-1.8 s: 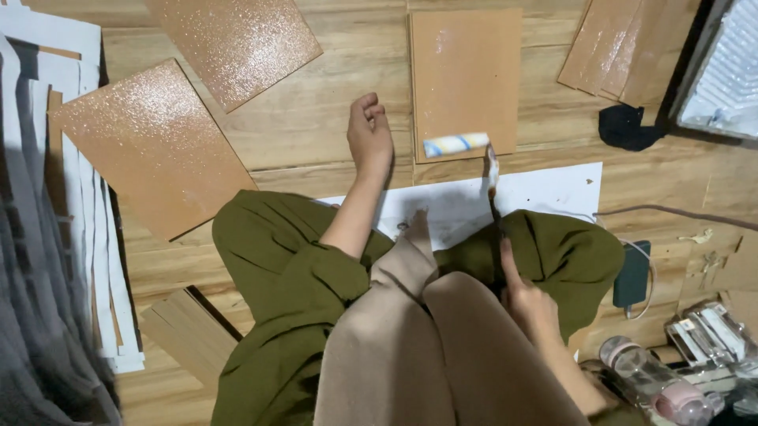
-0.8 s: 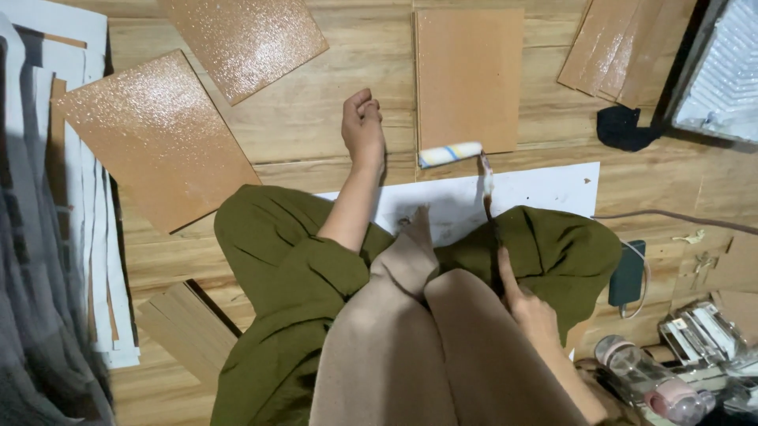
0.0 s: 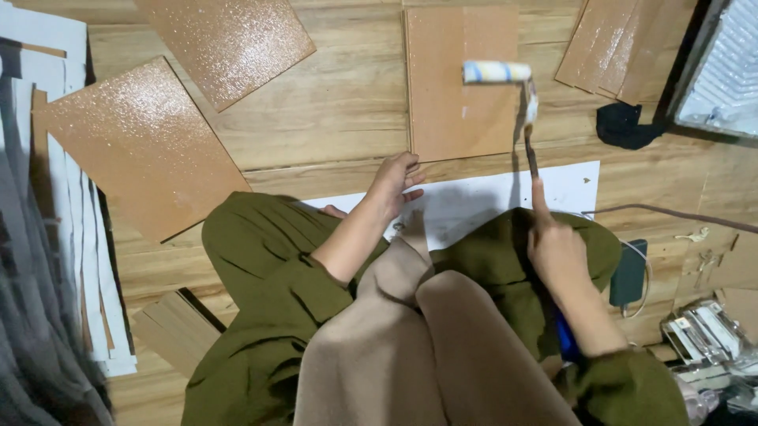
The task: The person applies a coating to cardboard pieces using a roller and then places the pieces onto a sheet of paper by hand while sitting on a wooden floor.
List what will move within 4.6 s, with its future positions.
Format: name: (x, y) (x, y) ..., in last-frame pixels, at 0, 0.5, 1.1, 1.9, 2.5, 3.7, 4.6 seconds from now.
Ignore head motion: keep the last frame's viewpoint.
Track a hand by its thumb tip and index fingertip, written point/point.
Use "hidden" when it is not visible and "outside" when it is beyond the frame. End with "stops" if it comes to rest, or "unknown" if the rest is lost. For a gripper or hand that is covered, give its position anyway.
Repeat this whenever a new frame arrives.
paint roller with blue handle: (529, 148) (564, 229) (522, 125) (523, 237) (539, 244) (530, 230) (534, 239)
coated brown cardboard panel: (463, 83) (463, 83) (463, 83) (465, 81) (466, 81) (466, 89) (479, 65)
left hand: (417, 158)/(410, 157) (417, 156)/(418, 154) (424, 157)/(415, 158) (418, 160)/(416, 153) (412, 159)/(410, 145) (432, 172)/(434, 169) (430, 147)/(426, 142)
right hand: (536, 235)/(536, 185) (567, 316)/(569, 256) (524, 195)/(525, 144) (529, 281)/(527, 234) (532, 280)/(528, 233) stops

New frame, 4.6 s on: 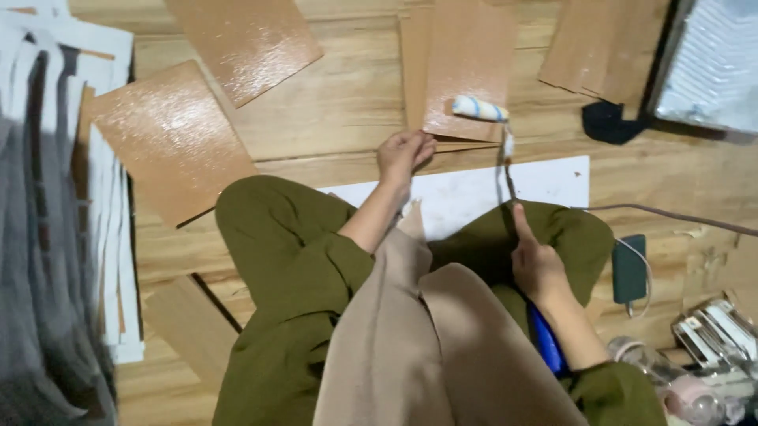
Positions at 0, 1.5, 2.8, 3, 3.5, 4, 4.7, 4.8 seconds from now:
paint roller with blue handle: (510, 187) (693, 117) stops
coated brown cardboard panel: (468, 66) (500, 64) (585, 81) (466, 85) (462, 83) outside (697, 184) (702, 180)
stack of brown cardboard panels: (417, 76) (417, 76) (417, 76) (417, 76) (456, 92) (735, 108) (690, 190) (697, 183)
left hand: (425, 138)/(422, 136) (429, 133)/(432, 123) (400, 106)/(390, 104) (400, 99)/(394, 105) (417, 101)/(410, 117) (475, 82)/(483, 88) (395, 103)/(400, 103) (393, 98)/(394, 98)
right hand: (524, 254)/(521, 208) (586, 92)/(569, 87) (623, 121)/(626, 116) (521, 103)/(518, 100) (515, 92)/(508, 94) outside (726, 217)/(739, 233) (746, 180)/(757, 210)

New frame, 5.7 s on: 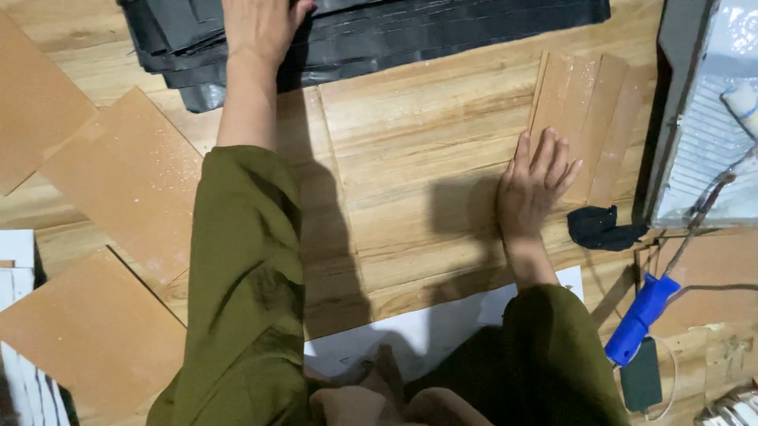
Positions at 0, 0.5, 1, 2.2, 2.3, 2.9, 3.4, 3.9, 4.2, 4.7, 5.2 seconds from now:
large white sheet with black backing: hidden hidden (397, 277) (390, 286) (389, 292) (380, 281) (406, 259) (436, 338) (439, 332) (436, 351) (436, 351)
large coated brown cardboard panel: (128, 183) (128, 183) (128, 183) (128, 183) (128, 183) (128, 183) (128, 183) (128, 183) (128, 183) (144, 189) (153, 180)
right hand: (511, 155)/(525, 134) (514, 159)/(527, 135) (580, 214)/(519, 208) (480, 283)/(472, 262) (465, 284)/(455, 265) (451, 280)/(436, 256) (478, 295)/(496, 263) (506, 364)/(546, 363) (503, 360)/(532, 352) outside/(450, 419) (266, 205)/(267, 178)

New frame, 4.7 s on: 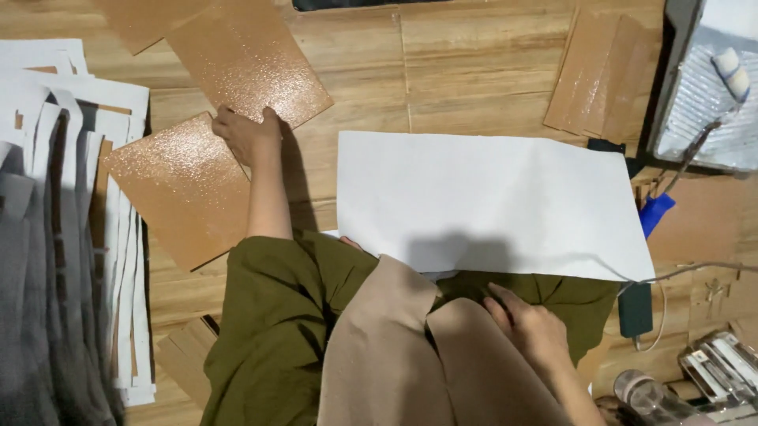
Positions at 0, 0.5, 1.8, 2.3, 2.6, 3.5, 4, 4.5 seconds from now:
large white sheet with black backing: (488, 204) (488, 204) (389, 115) (402, 98) stops
large coated brown cardboard panel: (249, 65) (257, 60) (230, 39) (265, 39) (284, 46) (323, 86) (324, 117) (323, 124)
left hand: (265, 110)/(225, 110) (267, 110)/(227, 110) (191, 91)/(183, 82) (223, 81)/(216, 74) (247, 85)/(240, 79) (262, 117)/(251, 110) (279, 153)/(279, 148) (278, 157)/(279, 155)
right hand: (490, 297)/(488, 281) (343, 100)/(344, 80) (322, 143)/(335, 105) (354, 108)/(371, 67) (375, 78)/(385, 49) (393, 108)/(395, 111) (381, 147)/(384, 146) (380, 152)/(383, 149)

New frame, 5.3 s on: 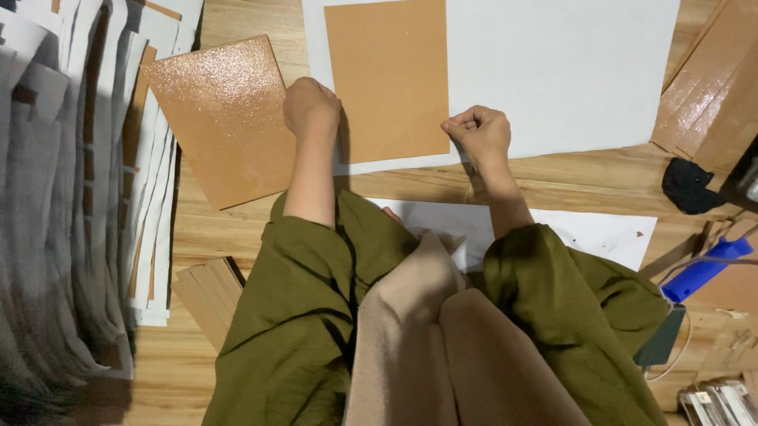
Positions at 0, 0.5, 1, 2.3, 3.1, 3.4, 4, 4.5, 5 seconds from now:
narrow brown cardboard strip: hidden hidden hidden (734, 64) (465, 73) stops
left hand: (328, 103)/(331, 105) (324, 103)/(333, 105) (331, 104)/(335, 102) (355, 96)/(333, 70) (451, 122)/(451, 59) stops
right hand: (445, 127)/(453, 123) (445, 124)/(453, 127) (456, 124)/(458, 128) outside (481, 87)/(485, 99) stops

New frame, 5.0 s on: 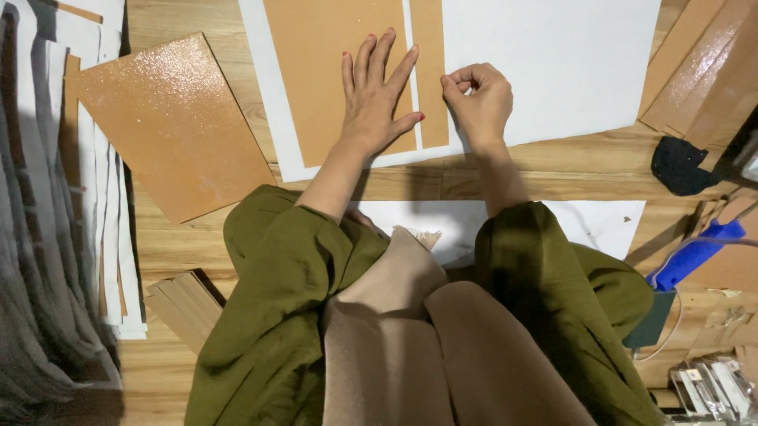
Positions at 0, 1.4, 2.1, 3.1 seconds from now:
narrow brown cardboard strip: hidden outside (465, 60) (464, 62)
left hand: (420, 117)/(416, 49) (435, 125)/(411, 47) (452, 117)/(447, 47) (451, 121)/(449, 47)
right hand: (448, 80)/(450, 90) (729, 80)/(752, 92) (484, 85)/(481, 92) (483, 86)/(481, 89)

